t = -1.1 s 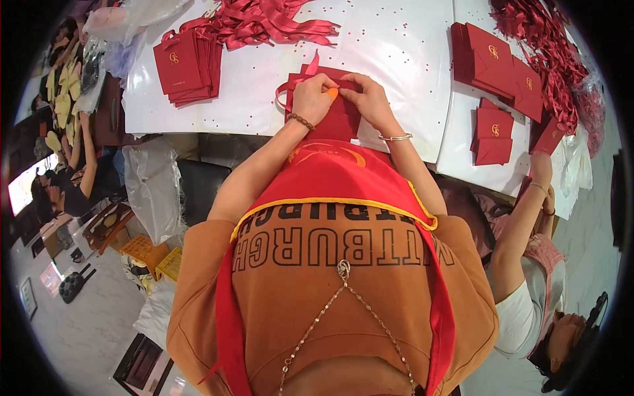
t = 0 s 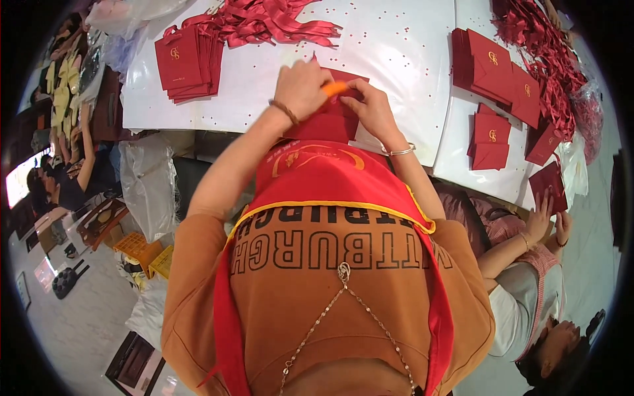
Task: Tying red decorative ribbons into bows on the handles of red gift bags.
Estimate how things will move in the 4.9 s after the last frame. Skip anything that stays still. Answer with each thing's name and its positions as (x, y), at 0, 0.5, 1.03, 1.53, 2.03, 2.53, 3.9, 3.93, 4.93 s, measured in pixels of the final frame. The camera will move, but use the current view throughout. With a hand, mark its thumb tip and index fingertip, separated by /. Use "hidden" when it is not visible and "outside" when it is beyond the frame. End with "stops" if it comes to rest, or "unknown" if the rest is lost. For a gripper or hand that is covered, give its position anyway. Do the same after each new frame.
red gift bag with gold logo: (325, 113) (318, 112) (317, 111) (312, 111) (328, 102) (354, 88) (355, 103) (353, 103) (332, 115)
red satin ribbon: hidden (305, 112) (318, 104) (317, 87) (347, 75) (347, 56) (363, 49) (362, 50) (323, 58)
left hand: (336, 84)/(327, 77) (338, 80)/(332, 81) (343, 60)/(335, 68) (323, 23)/(331, 29) (331, 71)/(349, 72) (328, 71)/(310, 48) (223, 19)/(228, 9) (224, 23)/(228, 14) (313, 90)/(313, 81)
right hand: (346, 100)/(347, 88) (342, 100)/(344, 86) (341, 102)/(342, 87) (337, 107)/(337, 94) (363, 87)/(365, 80) (403, 70)/(395, 66) (356, 80)/(361, 68) (355, 81)/(360, 69) (326, 88)/(324, 83)

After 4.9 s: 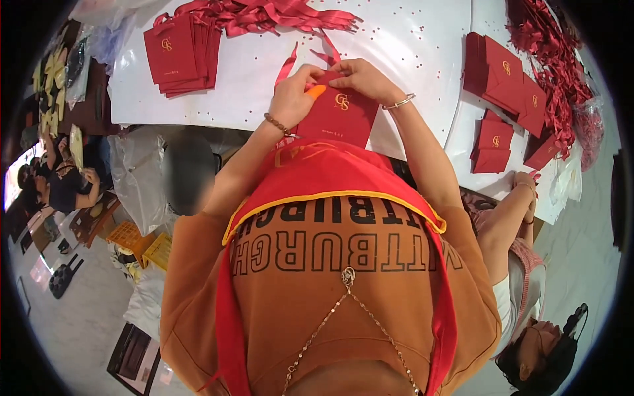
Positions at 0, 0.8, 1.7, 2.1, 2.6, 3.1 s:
red satin ribbon: (286, 68) (284, 74) (285, 71) (307, 96) stops
left hand: (320, 87)/(320, 76) (321, 85)/(319, 81) (324, 84)/(324, 80) (317, 74)/(309, 72) (321, 82)/(318, 83) (321, 53)/(316, 54)
right hand: (333, 83)/(330, 78) (330, 88)/(328, 77) (329, 89)/(326, 77) (331, 94)/(334, 82) (329, 97)/(331, 87) (324, 99)/(325, 90)

